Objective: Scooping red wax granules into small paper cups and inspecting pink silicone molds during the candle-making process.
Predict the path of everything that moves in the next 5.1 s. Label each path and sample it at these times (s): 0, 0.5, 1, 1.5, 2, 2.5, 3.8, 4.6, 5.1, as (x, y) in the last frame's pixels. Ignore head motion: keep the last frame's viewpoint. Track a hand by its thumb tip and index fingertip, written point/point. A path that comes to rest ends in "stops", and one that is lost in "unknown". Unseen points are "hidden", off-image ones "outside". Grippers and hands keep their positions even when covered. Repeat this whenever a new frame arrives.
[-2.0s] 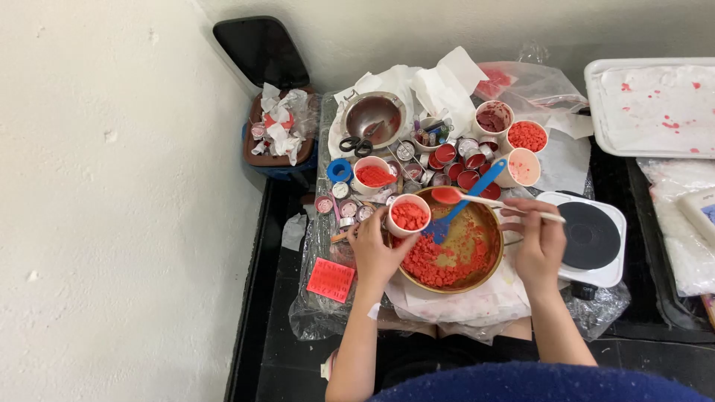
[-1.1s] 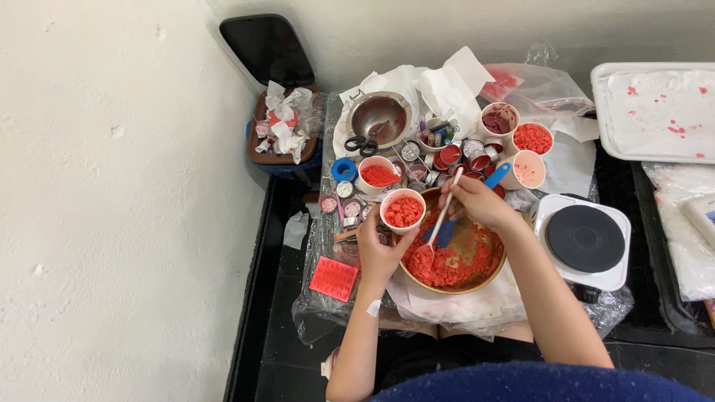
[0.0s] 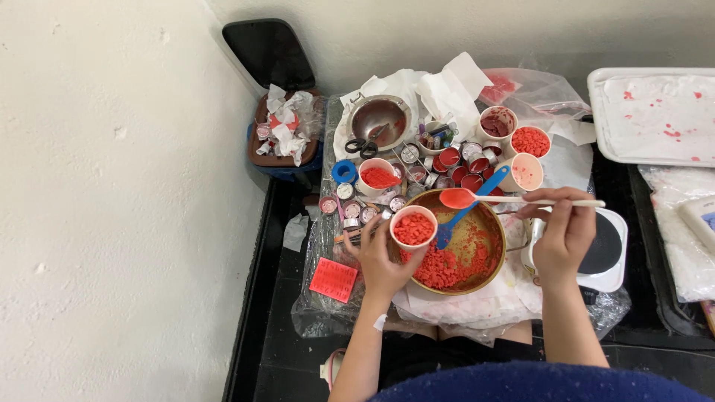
white paper cup of red wax granules: (413, 229) (406, 230) (407, 230) (403, 231) (406, 230) (397, 219) (403, 230) (454, 234) (420, 220)
long white spoon with red-stained tip: (516, 200) (454, 202) (454, 202) (454, 202) (454, 202) (451, 227) (465, 252) (508, 213) (482, 238)
blue silicone spatula: (469, 208) (471, 212) (485, 224) (502, 186) (404, 145) (389, 150) stops
left hand: (425, 249)/(392, 221) (421, 251)/(387, 222) (422, 250)/(390, 223) (416, 254)/(385, 224) (416, 252)/(390, 222) (409, 240)/(380, 213) (416, 250)/(381, 222) (463, 257)/(431, 223) (430, 240)/(397, 215)
right hand: (563, 199)/(553, 194) (466, 217)/(478, 195) (495, 219)/(515, 198) (521, 160)/(532, 158) (411, 152)/(423, 135) (454, 224)/(453, 215) (472, 259)/(470, 252) (513, 227)/(517, 218) (495, 241)/(489, 234)

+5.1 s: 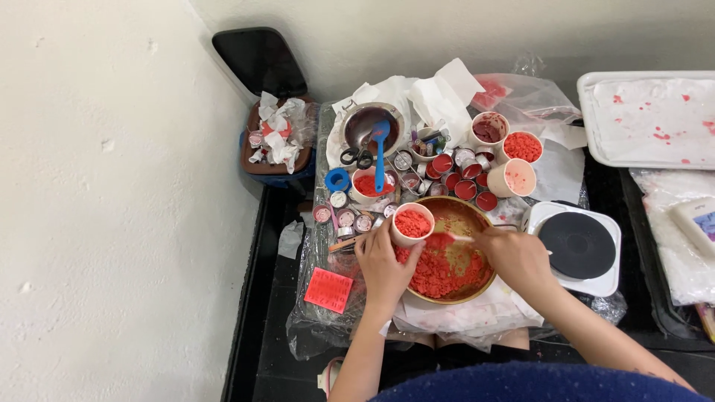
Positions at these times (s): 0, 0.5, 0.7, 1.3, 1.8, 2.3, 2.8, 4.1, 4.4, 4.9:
white paper cup of red wax granules: (412, 223) (410, 223) (400, 222) (441, 231) (407, 222) (392, 215) (392, 218) (411, 217) stops
long white spoon with red-stained tip: (474, 240) (462, 273) (467, 263) (485, 227) (472, 221) (450, 262) (472, 236) (469, 225) (461, 256) (465, 269)
left hand: (423, 244)/(390, 219) (422, 244)/(388, 219) (413, 246)/(384, 221) (448, 255)/(417, 220) (417, 242)/(383, 212) (405, 236)/(373, 211) (406, 239)/(372, 214) (420, 238)/(387, 211) stops
right hand: (488, 243)/(481, 236) (465, 279)/(470, 274) (471, 268)/(473, 265) (490, 234)/(493, 223) (468, 220)/(476, 218) (453, 264)/(447, 255) (480, 246)/(477, 238) (477, 228)/(467, 217) (465, 256)/(465, 252) (473, 275)/(471, 270)

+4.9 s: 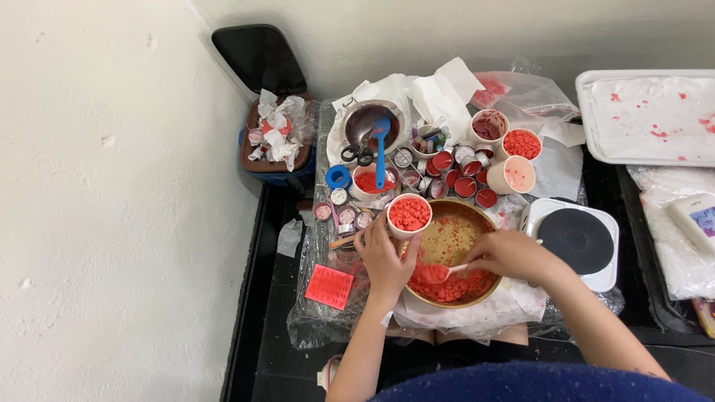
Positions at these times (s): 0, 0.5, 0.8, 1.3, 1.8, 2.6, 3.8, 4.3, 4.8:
white paper cup of red wax granules: (409, 214) (439, 230) (450, 233) (434, 228) (424, 223) (422, 226) (419, 226) stops
long white spoon with red-stained tip: (464, 267) (514, 226) (500, 223) (511, 234) (476, 282) (509, 248) (477, 226) (492, 224) (454, 235)
left hand: (419, 236)/(387, 211) (446, 254)/(416, 221) (456, 257)/(427, 222) (441, 250)/(411, 218) (433, 244)/(406, 218) (431, 250)/(400, 220) (439, 247)/(405, 213) (433, 245)/(399, 215) (433, 244)/(401, 215)
right hand: (472, 273)/(470, 268) (527, 234)/(521, 226) (506, 229)/(504, 222) (521, 236)/(509, 229) (493, 276)/(498, 278) (508, 257)/(510, 251) (480, 227)/(483, 226) (490, 225)/(493, 226) (459, 237)/(461, 230)

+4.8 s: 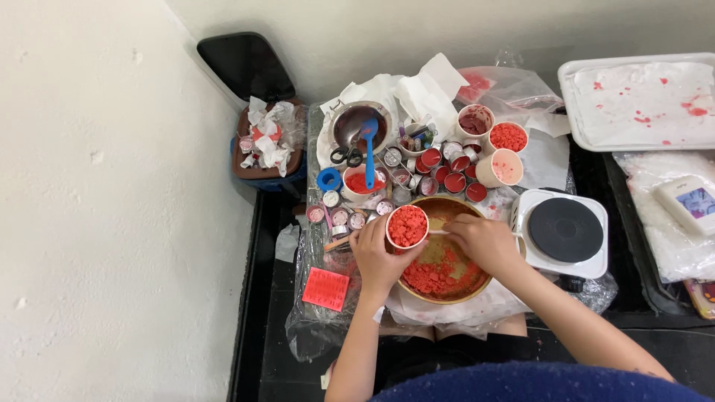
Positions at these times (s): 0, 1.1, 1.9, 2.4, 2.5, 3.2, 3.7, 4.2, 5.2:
white paper cup of red wax granules: (407, 227) (420, 231) (431, 235) (410, 220) (409, 217) (408, 214) (404, 214) (409, 216) (437, 225)
long white spoon with red-stained tip: (447, 232) (503, 239) (514, 215) (491, 248) (494, 225) (464, 239) (446, 247) (465, 264) (483, 208)
left hand: (426, 243)/(393, 215) (435, 252)/(403, 219) (451, 256)/(415, 223) (426, 234)/(389, 213) (427, 232)/(388, 209) (425, 228)/(389, 205) (424, 227)/(387, 204) (428, 232)/(390, 205) (453, 246)/(419, 209)
right hand: (453, 234)/(454, 227) (504, 247)/(502, 240) (506, 219)/(503, 209) (481, 259)/(479, 251) (487, 236)/(493, 237) (461, 246)/(462, 240) (451, 247)/(445, 242) (479, 265)/(470, 259) (482, 219)/(479, 207)

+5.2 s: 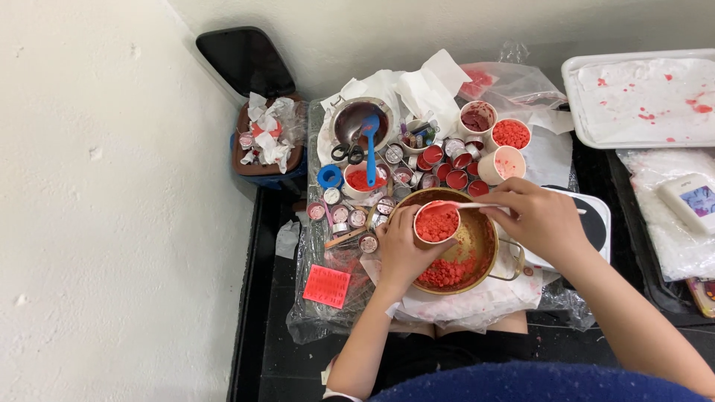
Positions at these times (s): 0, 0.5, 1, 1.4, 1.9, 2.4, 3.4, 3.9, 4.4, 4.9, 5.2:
white paper cup of red wax granules: (437, 222) (431, 226) (431, 227) (429, 228) (431, 236) (441, 233) (510, 216) (544, 172) (528, 182) (540, 171) (540, 171)
white paper cup with pink residue: (504, 165) (504, 165) (504, 165) (504, 165) (504, 165) (504, 165) (504, 165) (484, 193) (450, 215) (419, 241) (415, 250)
long white spoon with red-stained tip: (483, 205) (486, 208) (490, 211) (497, 215) (499, 251) (499, 251) (499, 251) (499, 251) (499, 251) (499, 251) (461, 251)
left hand: (454, 244)/(419, 206) (446, 251)/(409, 198) (444, 252)/(406, 197) (440, 251)/(404, 199) (446, 252)/(402, 206) (449, 254)/(408, 209) (428, 255)/(423, 239) (460, 229)/(461, 210) (420, 259)/(409, 246) (402, 273)/(388, 265) (418, 271)/(389, 247)
right hand: (483, 216)/(480, 205) (487, 221)/(483, 208) (491, 216)/(488, 206) (497, 225)/(496, 213) (439, 272)/(443, 211) (431, 258)/(445, 209) (487, 256)/(492, 199) (517, 210)/(535, 164) (504, 217)/(521, 171) (512, 217)/(536, 168) (451, 260)/(455, 248)

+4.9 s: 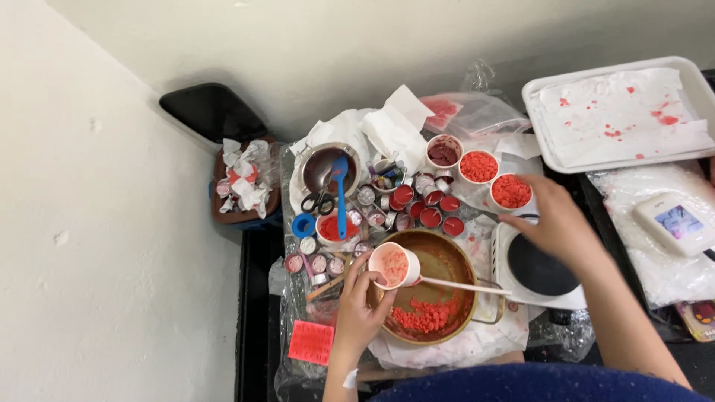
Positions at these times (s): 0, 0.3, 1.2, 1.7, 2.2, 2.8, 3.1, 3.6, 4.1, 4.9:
white paper cup with pink residue: (393, 266) (390, 275) (389, 234) (385, 238) (382, 239) (383, 249) (384, 251) (372, 250) stops
long white spoon with red-stained tip: (452, 285) (430, 277) (470, 271) (456, 287) (417, 296) (433, 269) (387, 275) (400, 265) (421, 262) (458, 271)
left hand: (393, 290)/(379, 282) (409, 287)/(379, 264) (410, 241)/(371, 218) (412, 242)/(373, 219) (410, 242)/(369, 216) (408, 256)/(372, 223) (411, 258)/(373, 225) (403, 250)/(355, 223) (407, 255)/(363, 225) (405, 254)/(366, 226)
right hand: (500, 226)/(520, 176) (443, 272)/(447, 260) (483, 259)/(470, 251) (480, 273)/(477, 275) (440, 285)/(432, 280) (472, 237)/(468, 228) (442, 241)/(435, 228) (435, 254)/(418, 242) (450, 245)/(443, 240) (489, 255)/(473, 251)

